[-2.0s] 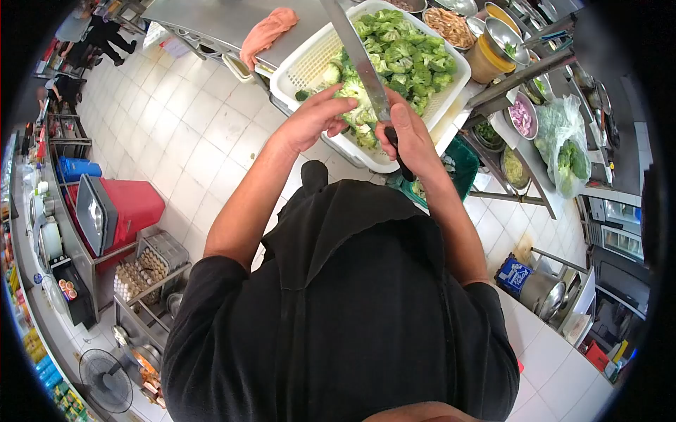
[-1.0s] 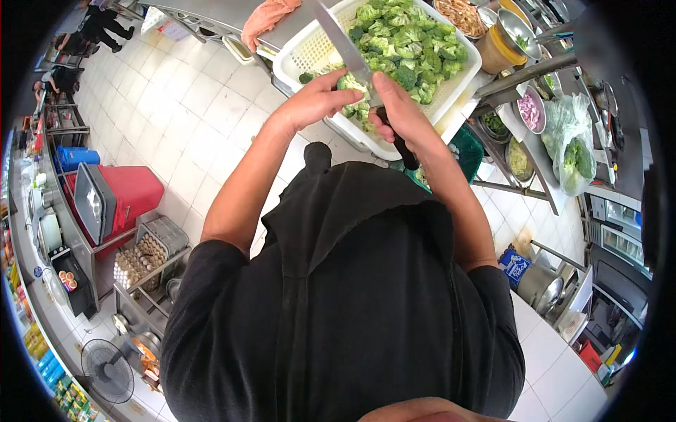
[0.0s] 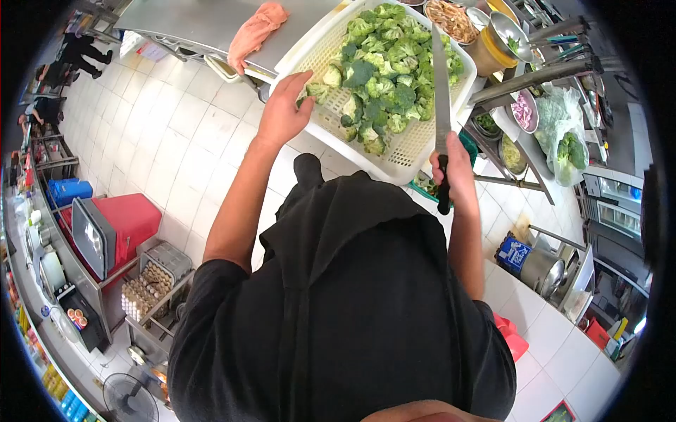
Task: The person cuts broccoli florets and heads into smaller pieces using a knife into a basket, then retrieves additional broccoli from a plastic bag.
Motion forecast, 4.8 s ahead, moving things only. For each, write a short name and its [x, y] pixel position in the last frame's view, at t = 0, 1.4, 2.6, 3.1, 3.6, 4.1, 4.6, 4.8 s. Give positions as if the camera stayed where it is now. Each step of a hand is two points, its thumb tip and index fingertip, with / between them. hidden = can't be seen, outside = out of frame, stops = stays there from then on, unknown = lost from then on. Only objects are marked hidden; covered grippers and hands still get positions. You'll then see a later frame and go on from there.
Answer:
large kitchen knife with black handle: [441, 118] [449, 132] [480, 165] [480, 155] [479, 159] [475, 158] [479, 157] [481, 159]
left hand: [311, 98]/[310, 73] [311, 89]/[314, 78] [419, 104]/[422, 90] [418, 67]/[419, 58] [417, 70]/[417, 62] [416, 71]/[415, 60] [411, 62]/[405, 60] [404, 48]/[403, 47]
right hand: [454, 130]/[437, 149] [420, 150]/[440, 140] [458, 180]/[464, 172] [463, 175]/[467, 167] [459, 184]/[464, 174] [456, 185]/[462, 176] [461, 184]/[465, 175] [464, 180]/[467, 172]

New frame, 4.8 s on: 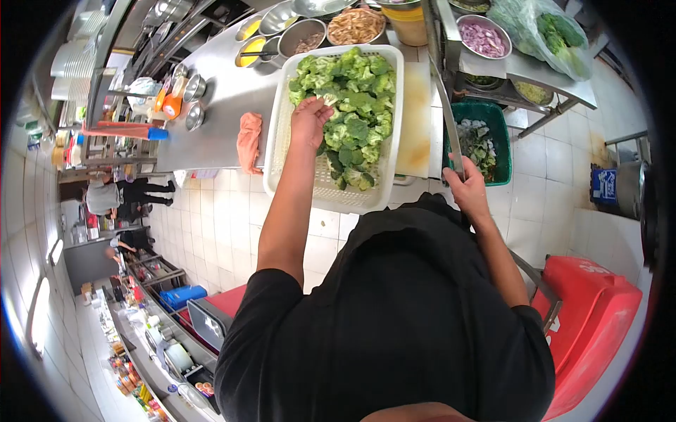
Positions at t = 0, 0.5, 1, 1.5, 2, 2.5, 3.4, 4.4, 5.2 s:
large kitchen knife with black handle: [452, 134] [384, 130] [385, 138] [396, 150] [399, 145] [396, 137] [405, 131] [489, 124] [442, 98]
small broccoli floret: [328, 101] [331, 108] [325, 111] [330, 102] [336, 94] [331, 90] [345, 88] [461, 90] [467, 94]
left hand: [319, 99]/[317, 99] [321, 116]/[321, 97] [320, 120]/[313, 114] [328, 112]/[314, 106] [337, 106]/[323, 96] [334, 98]/[320, 92] [345, 97]/[333, 88] [452, 93]/[450, 80] [445, 98]/[453, 98]
right hand: [446, 168]/[449, 156] [416, 162]/[412, 158] [419, 173]/[421, 156] [432, 192]/[434, 169] [434, 188]/[437, 166] [428, 178]/[431, 157] [432, 169]/[431, 151] [503, 171]/[490, 156] [470, 144]/[484, 115]

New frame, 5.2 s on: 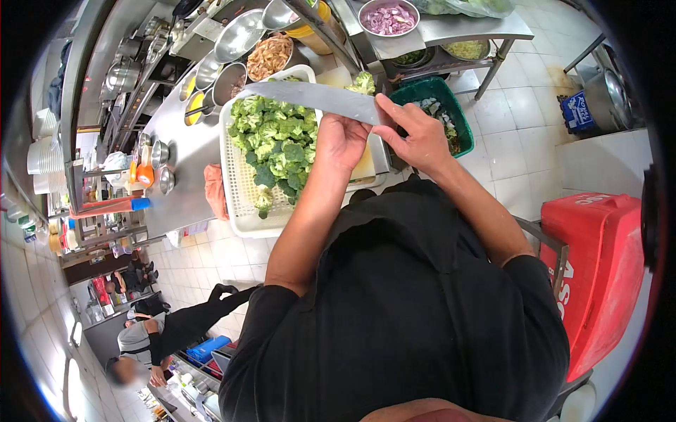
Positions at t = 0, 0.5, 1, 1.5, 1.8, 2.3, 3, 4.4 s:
large kitchen knife with black handle: [332, 100] [418, 105] [448, 142] [439, 128] [438, 135] [424, 130] [423, 127] [441, 162]
small broccoli floret: [362, 83] [356, 95] [283, 105] [237, 145] hidden hidden hidden hidden
left hand: [342, 98]/[350, 94] [346, 101]/[349, 100] [279, 112]/[274, 105] [243, 149]/[229, 146] [268, 170]/[255, 159] [283, 174]/[276, 166] [263, 210]/[259, 206] [270, 212]/[267, 207]
right hand: [378, 131]/[381, 97] [440, 140]/[447, 118] [449, 155]/[454, 154] [448, 147]/[446, 144] [448, 148]/[449, 151] [434, 145]/[435, 145] [432, 145]/[432, 145] [446, 196]/[448, 192]

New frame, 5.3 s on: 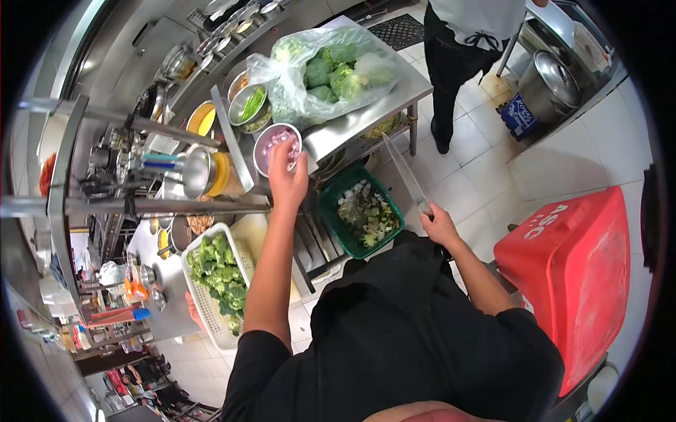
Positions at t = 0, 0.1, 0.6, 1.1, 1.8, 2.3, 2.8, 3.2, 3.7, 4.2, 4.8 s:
large kitchen knife with black handle: [411, 184] [420, 181] [454, 189] [455, 186] [461, 180] [441, 159] [226, 249] [171, 352] [185, 359] [196, 346] [201, 329]
whole broccoli head: [318, 72] [318, 72] [344, 51] [354, 38] [324, 45] [262, 119] [199, 279] [203, 341] [209, 348] [218, 340] [213, 334]
left hand: [301, 153]/[294, 139] [315, 122]/[309, 107] [355, 60]/[335, 35] [363, 50]/[350, 26] [328, 44]/[306, 43] [237, 139]/[256, 115] [187, 300]/[191, 272] [192, 349]/[200, 334] [196, 353]/[208, 338] [204, 344]/[217, 332] [204, 340]/[213, 329]
right hand: [423, 215]/[426, 212] [431, 213]/[434, 210] [456, 219]/[461, 220] [459, 214]/[462, 216] [464, 211]/[468, 213] [442, 187]/[441, 189] [272, 282]/[268, 281] [196, 355]/[190, 352] [202, 354]/[198, 352] [213, 340]/[209, 336] [210, 330]/[204, 321]

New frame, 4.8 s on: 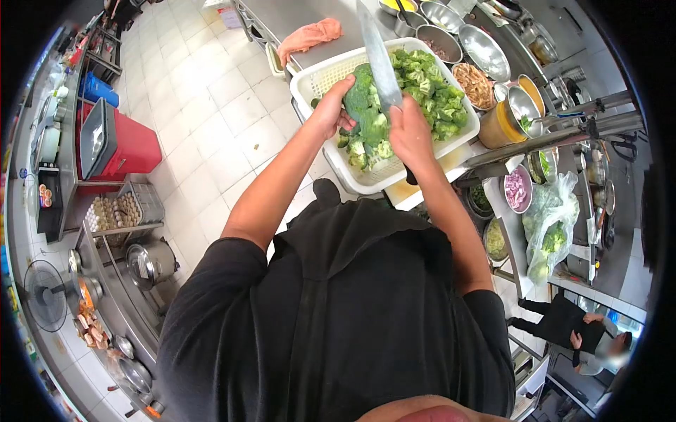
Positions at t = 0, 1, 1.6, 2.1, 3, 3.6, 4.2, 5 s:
large kitchen knife with black handle: [387, 87] [396, 68] [419, 85] [423, 104] [397, 58] [384, 60] [372, 60] [400, 98]
whole broccoli head: [365, 97] [367, 87] [362, 90] [360, 78] [367, 89] [365, 92] [352, 96] [365, 93]
left hand: [351, 77]/[359, 91] [363, 90]/[350, 69] [358, 96]/[345, 74] [355, 92]/[339, 68] [364, 94]/[349, 69] [352, 92]/[352, 77] [341, 97]/[334, 88] [358, 99]/[350, 83]
right hand: [395, 107]/[402, 96] [392, 85]/[402, 77] [415, 98]/[412, 103] [419, 128]/[415, 130] [404, 106]/[407, 107] [394, 103]/[403, 98] [373, 101]/[381, 89] [401, 113]/[399, 117]

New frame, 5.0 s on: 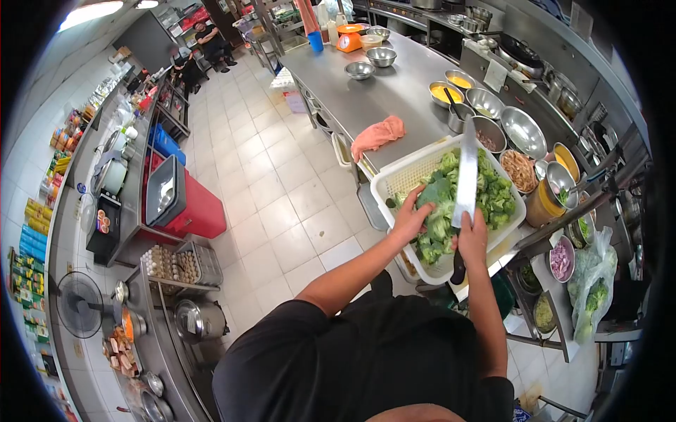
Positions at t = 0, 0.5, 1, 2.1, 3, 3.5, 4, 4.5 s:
large kitchen knife with black handle: [464, 200] [486, 202] [489, 193] [468, 192] [475, 208] [463, 238] [458, 234] [459, 229]
left hand: [431, 203]/[422, 187] [422, 189]/[435, 191] [416, 183]/[439, 187] [425, 188]/[427, 178] [420, 191]/[416, 183] [422, 186]/[421, 185] [424, 184]/[423, 180] [422, 182]/[424, 179]
right hand: [464, 214]/[463, 217] [481, 212]/[481, 211] [485, 212]/[484, 212] [464, 200]/[461, 195] [477, 235]/[483, 216] [482, 284]/[476, 251] [480, 281]/[470, 244] [482, 272]/[470, 237]

